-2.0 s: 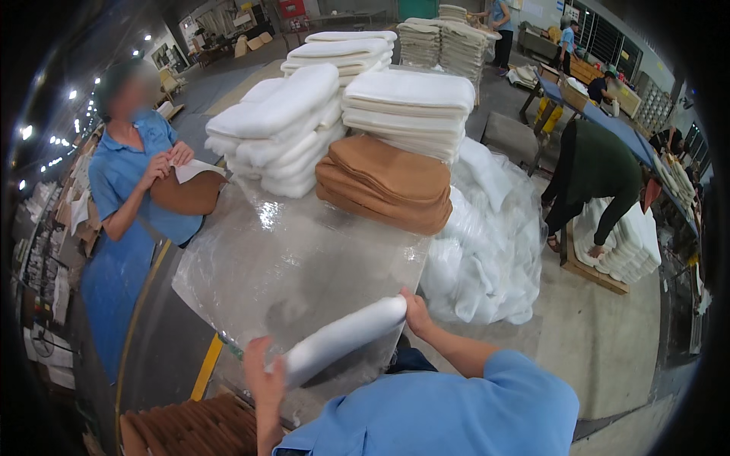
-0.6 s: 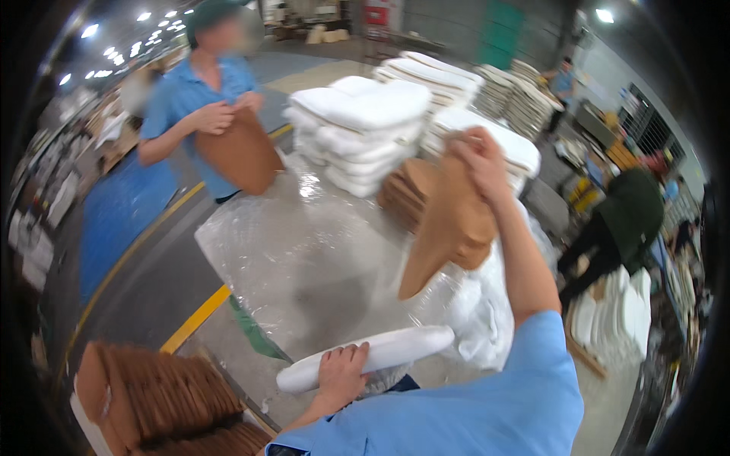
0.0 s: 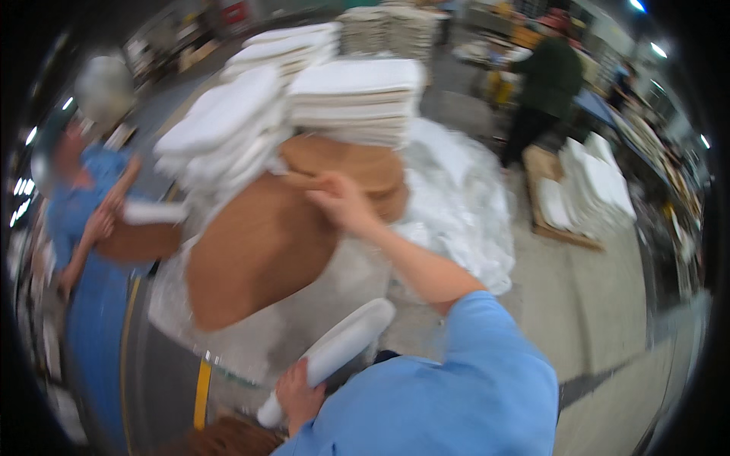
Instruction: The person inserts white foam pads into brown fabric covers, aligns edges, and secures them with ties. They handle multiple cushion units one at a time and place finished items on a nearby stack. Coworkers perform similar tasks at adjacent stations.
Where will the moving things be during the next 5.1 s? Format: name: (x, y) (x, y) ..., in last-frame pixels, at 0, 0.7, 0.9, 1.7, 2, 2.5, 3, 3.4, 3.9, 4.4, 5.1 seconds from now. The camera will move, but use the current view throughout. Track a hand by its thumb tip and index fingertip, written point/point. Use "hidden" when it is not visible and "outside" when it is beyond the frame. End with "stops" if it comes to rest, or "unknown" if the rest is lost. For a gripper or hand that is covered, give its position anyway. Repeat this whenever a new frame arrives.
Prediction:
brown fabric cover: (262, 249) (296, 270) (293, 280) (301, 298) (289, 303) (248, 317) (194, 312) (226, 327) (221, 319) (209, 316) (266, 345)
left hand: (323, 383)/(306, 363) (330, 378)/(323, 355) (329, 379)/(321, 358) (291, 343)/(290, 341) (268, 311)/(291, 315) (194, 303)/(190, 298) (212, 294)/(204, 283) (183, 328)/(173, 325) (218, 331)/(244, 324) (181, 323)/(182, 305) (238, 354)/(248, 337)
right hand: (311, 193)/(316, 183) (283, 250)/(279, 239) (276, 259)/(274, 249) (330, 287)/(319, 285) (289, 286)/(281, 289) (300, 357)/(295, 364) (226, 294)/(197, 272) (210, 296)/(195, 296) (216, 314)/(208, 311) (238, 285)/(221, 267) (267, 298)/(268, 296)

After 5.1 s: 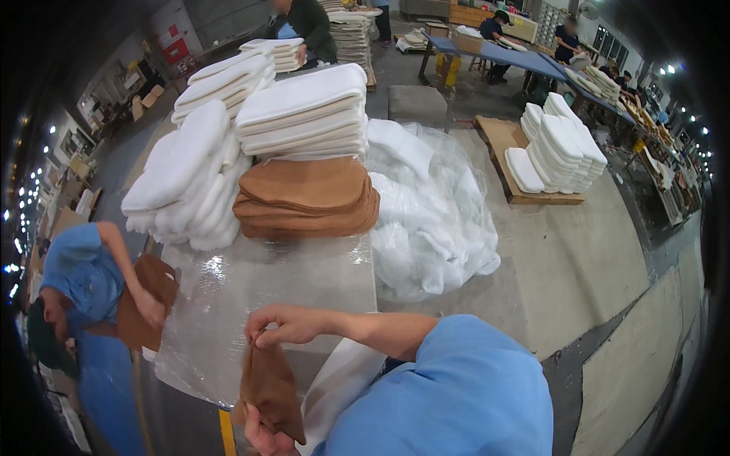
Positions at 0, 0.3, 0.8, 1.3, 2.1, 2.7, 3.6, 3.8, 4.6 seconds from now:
brown fabric cover: (271, 388) (282, 376) (235, 390) (283, 366) (242, 371) (286, 376) (240, 379) (234, 384) (287, 383)
left hand: (247, 404)/(252, 384) (275, 410)/(267, 382) (209, 426)/(206, 397) (277, 391)/(271, 370) (257, 395)/(247, 376) (295, 425)/(303, 388) (207, 419)/(208, 390) (200, 422)/(204, 392) (260, 419)/(272, 384)
right hand: (257, 346)/(258, 342) (258, 314)/(258, 314) (462, 173)/(467, 172) (303, 277)/(305, 221) (295, 301)/(277, 272) (290, 316)/(277, 314) (499, 186)/(498, 192) (496, 194)/(498, 204) (294, 330)/(278, 326)

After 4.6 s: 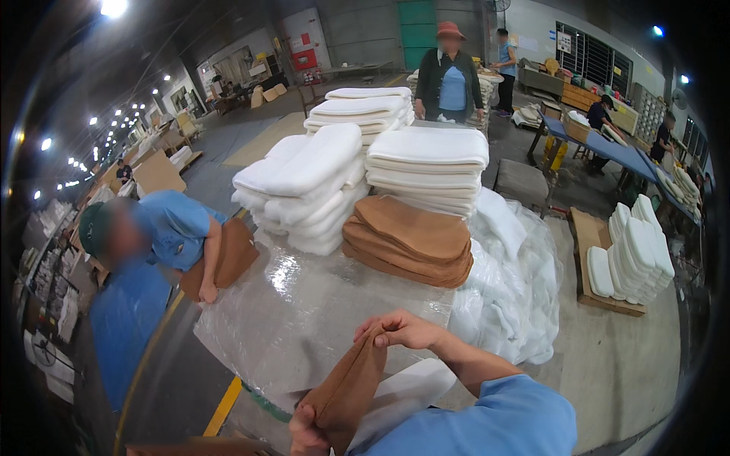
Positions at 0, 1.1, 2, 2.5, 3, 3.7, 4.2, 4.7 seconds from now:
white foam pad: (401, 399) (375, 406) (350, 437) (357, 431) outside stops
brown fabric cover: (346, 388) (247, 390) (224, 388) (244, 390) (360, 388) (322, 394) (366, 390) (367, 402)
left hand: (306, 407)/(327, 385) (206, 405)/(219, 383) (172, 385)/(185, 364) (204, 388)/(216, 355) (332, 429)/(355, 402) (274, 412)/(307, 392) (341, 429)/(366, 397) (320, 427)/(356, 406)
right hand: (375, 345)/(359, 338) (415, 410)/(389, 400) (398, 422)/(378, 411) (403, 426)/(380, 412) (391, 338)/(378, 315) (368, 333)/(363, 328) (384, 328)/(377, 323) (452, 343)/(449, 322)

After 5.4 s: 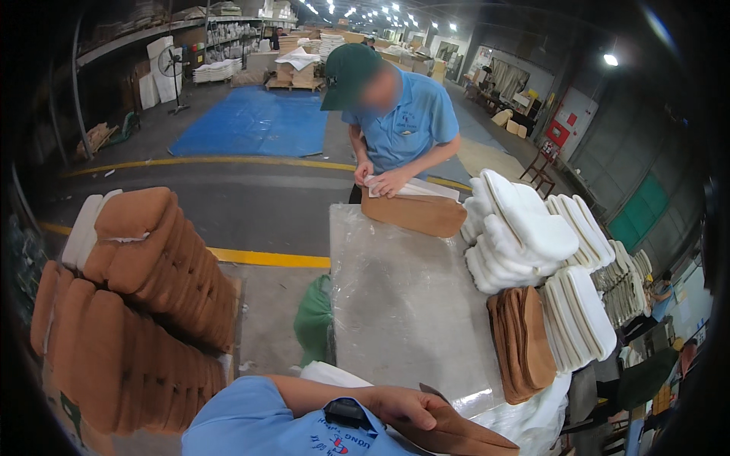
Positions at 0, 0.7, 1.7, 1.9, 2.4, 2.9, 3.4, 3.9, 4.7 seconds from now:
white foam pad: (342, 378) (342, 378) (342, 378) (342, 378) (342, 378) (342, 378) (342, 378) (342, 378) (387, 408)
brown fabric cover: (456, 431) (441, 394) (421, 355) (424, 354) (461, 403) (468, 404) (468, 400) (457, 393) (424, 341)
left hand: (431, 423)/(453, 432) (451, 389)/(468, 394) (421, 352)/(435, 344) (423, 349)/(435, 343) (438, 416)/(465, 412) (439, 402)/(454, 413) (444, 397)/(464, 404) (441, 389)/(464, 396) (405, 341)/(425, 335)
right hand: outside (505, 401)/(503, 397) outside outside (480, 418)/(490, 395) (506, 411)/(503, 407) (499, 414)/(501, 406) (487, 415)/(491, 404) (408, 439)/(422, 413)

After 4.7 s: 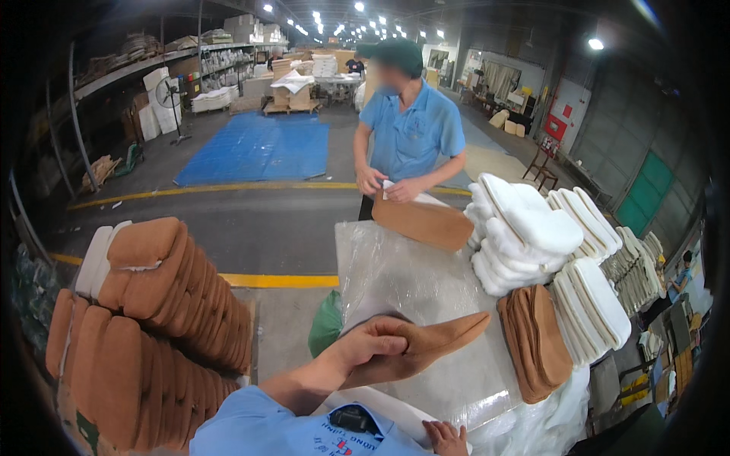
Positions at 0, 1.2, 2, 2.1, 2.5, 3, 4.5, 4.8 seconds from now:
white foam pad: (394, 413) (423, 426) (435, 434) stops
brown fabric cover: (420, 344) (418, 342) (432, 342) (424, 344) (408, 349) (448, 372) (465, 395) (465, 439)
left hand: (401, 346)/(420, 339) (394, 335)/(413, 322) (404, 338)/(426, 329) (386, 339)/(408, 329) (389, 343)/(411, 333) (431, 379)/(451, 371) (397, 392)/(429, 400) (427, 408)/(429, 425)
right hand: (421, 443)/(432, 416) (430, 440)/(427, 419) (546, 424)/(550, 421) (554, 436)/(558, 436) outside (514, 393)/(530, 351) (527, 406)/(526, 398) (460, 371)/(447, 370)

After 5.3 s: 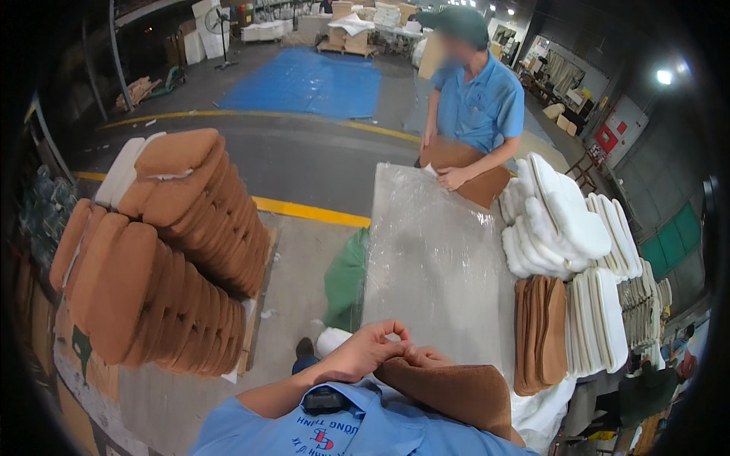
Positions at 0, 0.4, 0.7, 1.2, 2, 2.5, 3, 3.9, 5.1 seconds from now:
brown fabric cover: (451, 393) (459, 404) (448, 407) (406, 372) (366, 356) (363, 347) (408, 356) (421, 349) (423, 343)
left hand: (412, 350)/(410, 349) (382, 396)/(402, 378) (378, 396)/(390, 394) (334, 363)/(347, 365) (328, 337)/(328, 329) (328, 344)/(325, 319) (333, 351)/(342, 339) (353, 338)/(363, 325) (352, 334)/(359, 321)
right hand: (400, 357)/(399, 375) (415, 372)/(404, 383) (397, 373)/(392, 382) (344, 351)/(347, 355) (317, 323)/(317, 326) (319, 317)/(317, 319) (482, 379)/(464, 360) (495, 382)/(495, 385) (507, 379)/(508, 379)

